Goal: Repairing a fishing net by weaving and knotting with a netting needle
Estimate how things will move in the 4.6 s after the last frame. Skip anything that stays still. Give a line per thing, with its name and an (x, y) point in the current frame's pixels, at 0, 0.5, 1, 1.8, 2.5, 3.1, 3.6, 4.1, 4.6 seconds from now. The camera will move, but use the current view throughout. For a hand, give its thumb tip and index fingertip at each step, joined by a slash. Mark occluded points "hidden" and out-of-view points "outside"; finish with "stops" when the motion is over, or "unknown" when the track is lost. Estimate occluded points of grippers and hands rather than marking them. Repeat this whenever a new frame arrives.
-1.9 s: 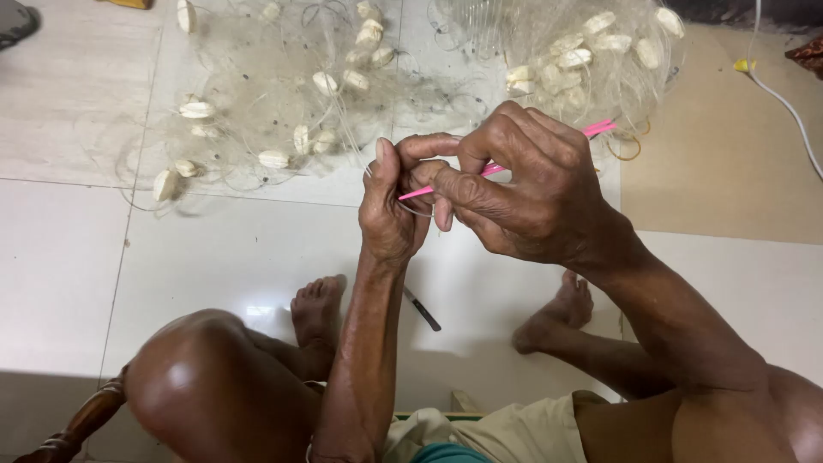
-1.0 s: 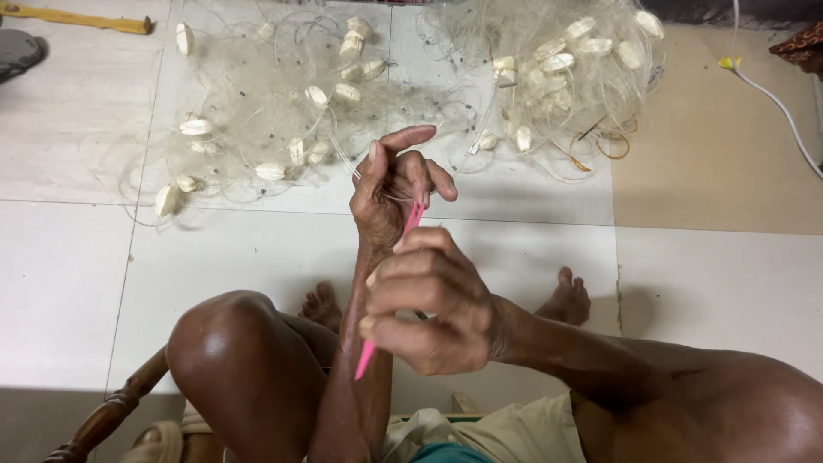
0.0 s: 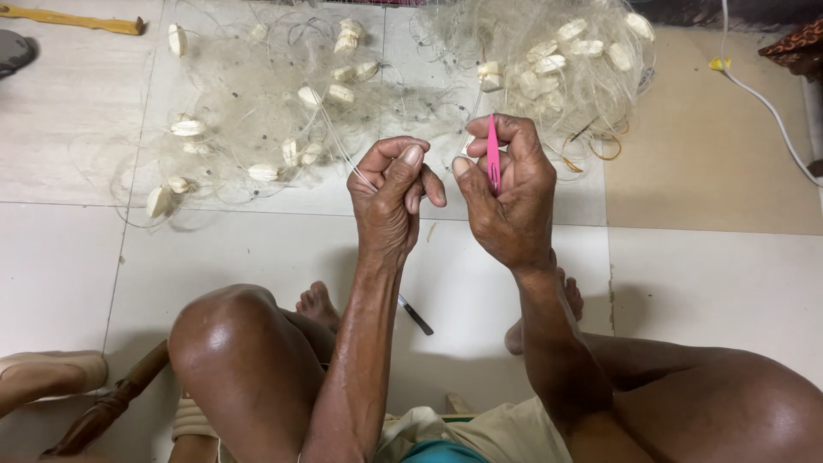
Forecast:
pink netting needle: (494, 159) (483, 154) (464, 154) (468, 161) (448, 172) (426, 201) (422, 196) (456, 199) (450, 202)
clear fishing net with white floats: (324, 116) (319, 116) (312, 118) (294, 116) (285, 111) (292, 102) (292, 108) (303, 113) (304, 115)
left hand: (417, 152)/(423, 142) (404, 158)/(412, 151) (398, 162)/(407, 154) (391, 156)/(406, 141) (366, 159)/(369, 139) (315, 162)/(334, 144) (340, 171)/(354, 154) (321, 162)/(328, 143) (313, 173)/(354, 160)
right hand: (462, 157)/(475, 128) (450, 167)/(451, 134) (429, 154)/(431, 156) (422, 150)/(431, 160) (405, 159)/(415, 170) (388, 192)/(388, 200) (387, 171)/(390, 177) (421, 182)/(420, 187) (416, 180)/(415, 186)

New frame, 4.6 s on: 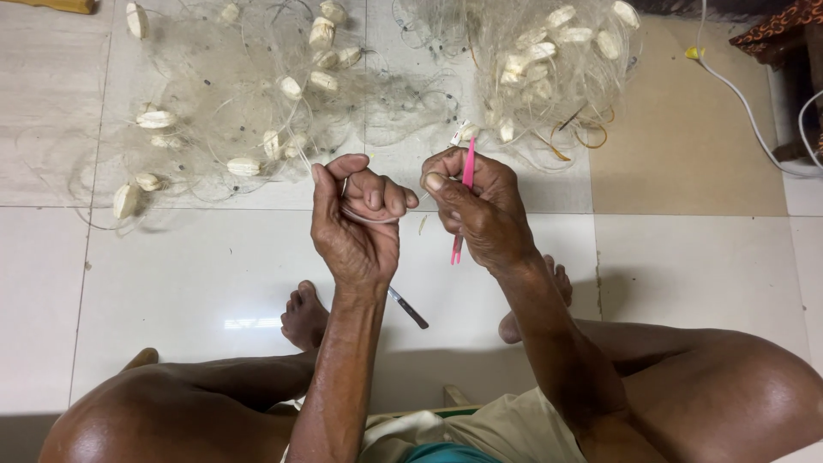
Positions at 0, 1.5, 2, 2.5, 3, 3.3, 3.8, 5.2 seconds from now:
pink netting needle: (464, 199) (387, 265) (387, 280) (382, 286) (408, 272) (419, 266) (419, 261) (434, 275)
clear fishing net with white floats: (306, 108) (308, 96) (317, 99) (321, 99) (319, 99) (316, 99) (314, 97) (305, 105)
left hand: (316, 171)/(361, 156) (316, 169)/(352, 155) (341, 184)/(357, 166) (344, 184)/(361, 153) (370, 190)/(378, 173) (361, 185)/(379, 167) (379, 171)/(386, 166) (362, 189)/(381, 192)
right hand: (429, 177)/(427, 183) (358, 233)/(353, 246) (360, 248)/(358, 258) (351, 256)/(352, 263) (371, 244)/(368, 253) (378, 237)/(376, 247) (378, 236)/(376, 245) (384, 253)/(379, 263)

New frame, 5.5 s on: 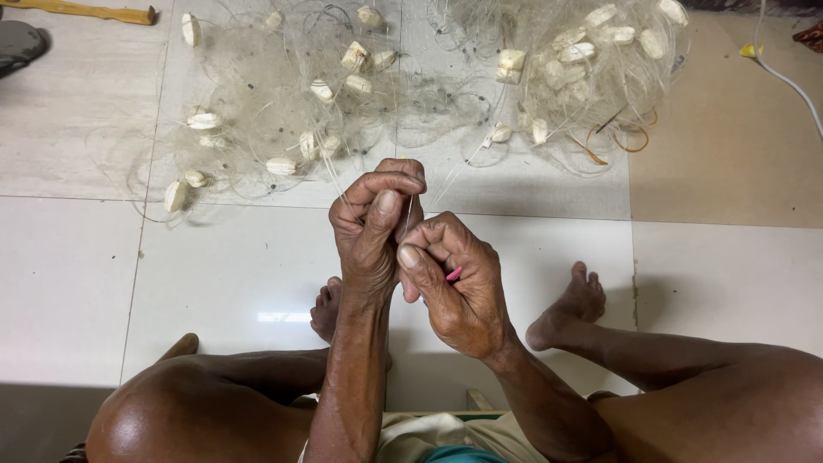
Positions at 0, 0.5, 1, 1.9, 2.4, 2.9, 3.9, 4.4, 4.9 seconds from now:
pink netting needle: (454, 274) (457, 275) (478, 272) (483, 268) (469, 269) (455, 272) (431, 299) (418, 310) (407, 329)
clear fishing net with white floats: (339, 108) (339, 108) (329, 110) (327, 112) (326, 112) (323, 115) (309, 113) stops
left hand: (392, 194)/(414, 191) (398, 187)/(411, 187) (389, 195)/(405, 193) (389, 196)/(402, 191) (381, 194)/(395, 195) (380, 189)/(386, 195) (370, 196)/(377, 200) (365, 202)/(374, 208) (364, 204)/(372, 207)
right hand: (404, 250)/(399, 257) (409, 250)/(403, 257) (427, 249)/(421, 258) (452, 237)/(440, 241) (419, 246)/(414, 255) (410, 254)/(417, 218) (392, 269)/(380, 274) (380, 286)/(378, 286) (374, 305)/(378, 313)

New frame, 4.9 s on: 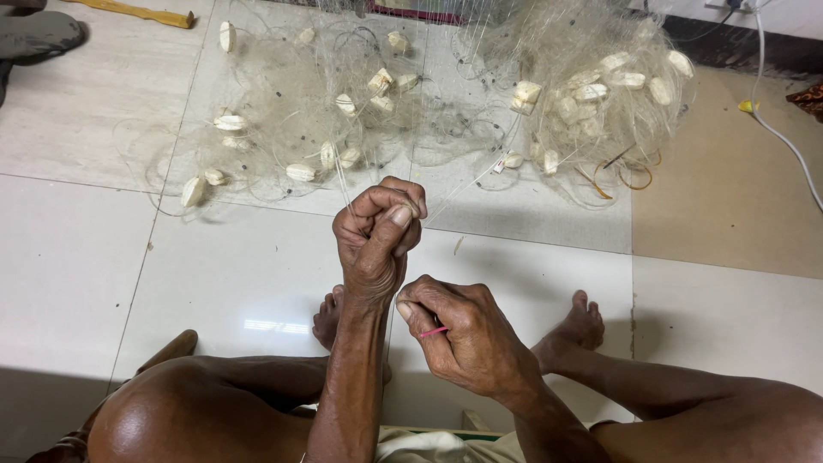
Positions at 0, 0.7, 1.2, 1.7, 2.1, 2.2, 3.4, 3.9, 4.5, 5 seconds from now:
pink netting needle: (435, 332) (485, 317) (523, 264) (506, 281) (515, 249) (513, 250) (494, 257) (524, 277) (525, 181) (483, 160)
left hand: (404, 209)/(411, 213) (411, 219)/(413, 215) (425, 219)/(425, 224) (430, 224)/(429, 232) (433, 229)/(432, 237) (433, 229)/(432, 237) (420, 224)/(425, 225) (409, 216)/(411, 222) (410, 228)/(415, 231) (411, 225)/(413, 231)
right hand: (405, 306)/(407, 315) (437, 297)/(437, 307) (453, 244)/(462, 217) (452, 240)/(443, 240) (444, 234)/(434, 208) (441, 233)/(432, 211) (438, 233)/(436, 237) (445, 292)/(456, 281) (459, 166)/(468, 189) (409, 136)/(435, 175)

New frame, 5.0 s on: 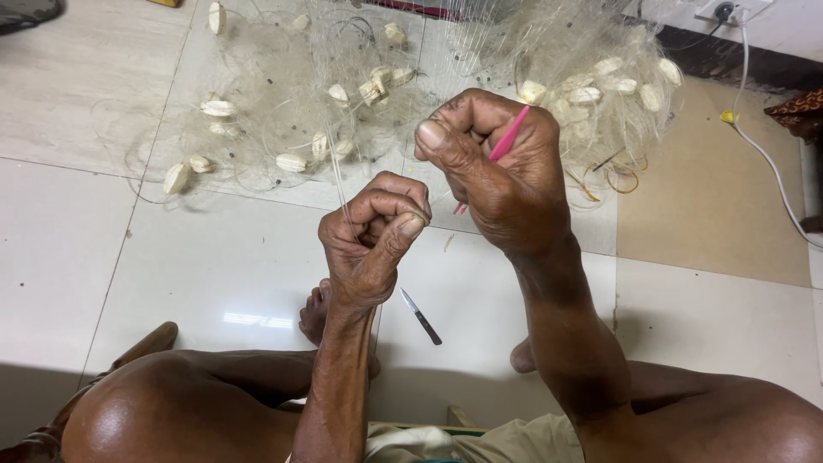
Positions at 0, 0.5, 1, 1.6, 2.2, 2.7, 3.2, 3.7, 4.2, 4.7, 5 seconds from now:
pink netting needle: (496, 154) (492, 130) (465, 205) (486, 206) (485, 208) (485, 212) (467, 214) (457, 215) (454, 197) (526, 220) (674, 286)
left hand: (416, 219)/(417, 225) (409, 217)/(411, 219) (399, 207)/(406, 211) (425, 215)/(432, 219) (428, 215)/(432, 218) (431, 220)/(436, 220) (448, 221)/(452, 220) (460, 218)/(461, 216) (448, 198)/(457, 209) (439, 207)/(443, 220) (435, 205)/(437, 219)
right hand: (422, 127)/(446, 168) (479, 154)/(456, 113) (467, 209)/(445, 182) (463, 203)/(474, 202) (464, 208)/(473, 201) (465, 213)/(477, 206) (476, 216)/(477, 195) (444, 224)/(435, 197) (448, 188)/(438, 179) (570, 233)/(585, 219) (761, 309)/(755, 282)

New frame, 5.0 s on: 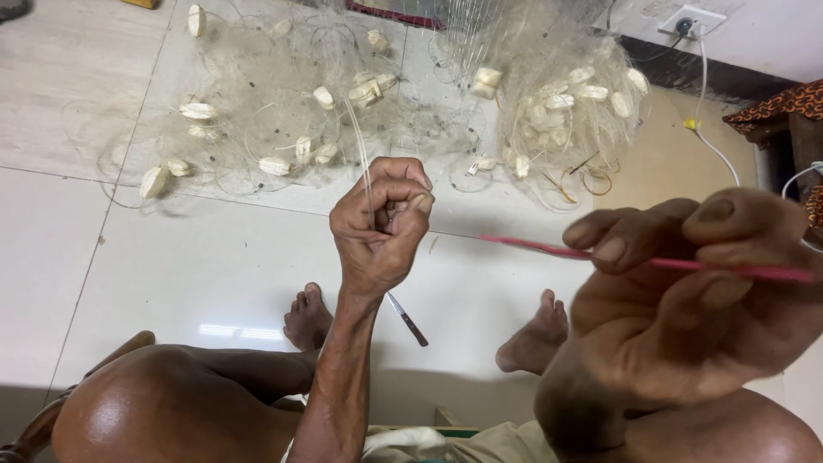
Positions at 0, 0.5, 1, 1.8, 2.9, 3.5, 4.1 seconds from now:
pink netting needle: (649, 260) (521, 273) (489, 355) (485, 333) (452, 317) (455, 309) (455, 298)
clear fishing net with white floats: (339, 118) (349, 120) (348, 117) (342, 117) (359, 113) (356, 115) (349, 116)
left hand: (424, 199)/(427, 213) (408, 209)/(410, 208) (408, 211)/(410, 211) (413, 210)/(413, 210) (425, 200)/(431, 202) (414, 189)/(420, 190) (394, 184)/(398, 187)
right hand: (725, 273)/(719, 253) (469, 282)/(475, 242) (472, 333)/(442, 319) (436, 351)/(431, 347) (421, 328)/(417, 330) (409, 318)/(401, 314) (413, 304)/(403, 303)

